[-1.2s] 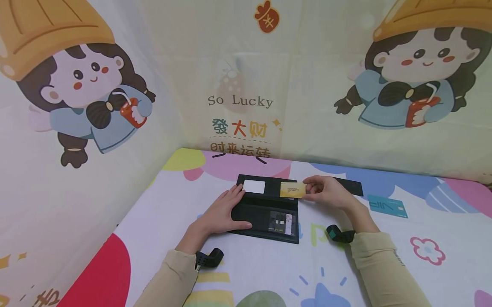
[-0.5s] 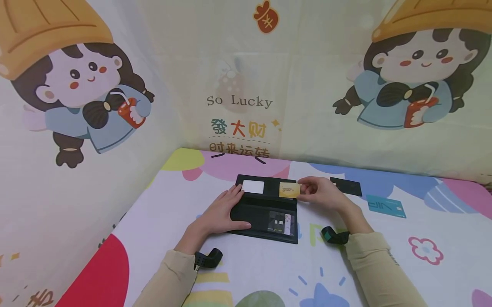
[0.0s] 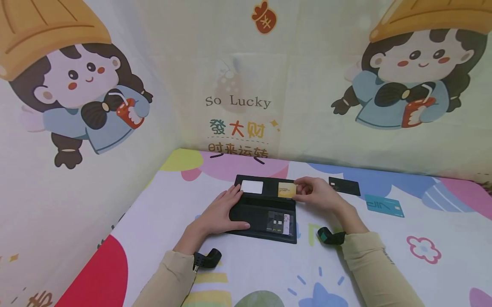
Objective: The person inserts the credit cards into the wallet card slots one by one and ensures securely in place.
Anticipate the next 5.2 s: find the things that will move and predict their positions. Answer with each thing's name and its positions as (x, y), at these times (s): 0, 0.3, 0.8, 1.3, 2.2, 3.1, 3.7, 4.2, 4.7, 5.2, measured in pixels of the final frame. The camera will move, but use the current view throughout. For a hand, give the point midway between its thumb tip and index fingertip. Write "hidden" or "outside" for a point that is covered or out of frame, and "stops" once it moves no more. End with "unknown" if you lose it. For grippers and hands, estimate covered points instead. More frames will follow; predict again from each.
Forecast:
right hand: (295, 193) (293, 193) (289, 193) (287, 193) (284, 194) (283, 193) (283, 192) (282, 193) (283, 190) (286, 187)

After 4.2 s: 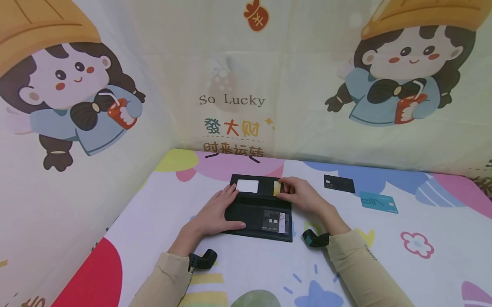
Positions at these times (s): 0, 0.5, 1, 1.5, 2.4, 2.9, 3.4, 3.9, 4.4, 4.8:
right hand: (277, 191) (278, 188) (281, 186) (284, 181) (302, 175) (316, 173) (335, 172) (348, 174) (353, 179) (353, 183)

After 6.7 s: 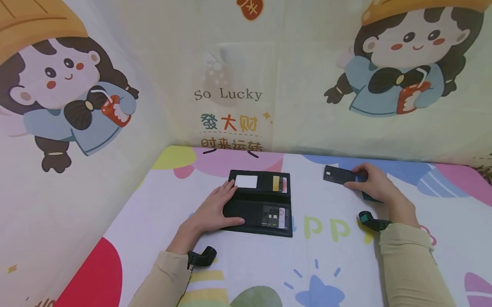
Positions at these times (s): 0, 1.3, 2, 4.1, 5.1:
black credit card: (339, 176) (339, 173) (334, 168) (304, 170) (287, 177)
right hand: (352, 178) (347, 173) (344, 168) (313, 172) (295, 179)

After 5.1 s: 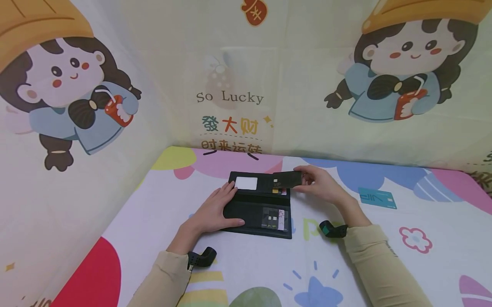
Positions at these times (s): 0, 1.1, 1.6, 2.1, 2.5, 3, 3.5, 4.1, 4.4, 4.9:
black credit card: (288, 179) (284, 183) (284, 183) (284, 182) (281, 183) (281, 184) (280, 183) (278, 183) stops
right hand: (295, 181) (292, 186) (291, 185) (290, 183) (288, 185) (293, 186) (293, 186) (288, 186) (286, 187) (284, 187)

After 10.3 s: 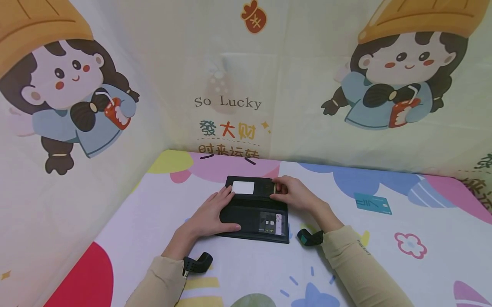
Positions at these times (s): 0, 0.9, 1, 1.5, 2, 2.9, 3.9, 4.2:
right hand: (271, 192) (270, 194) (270, 194) (276, 188) (283, 187) (300, 190) (329, 196) (338, 198)

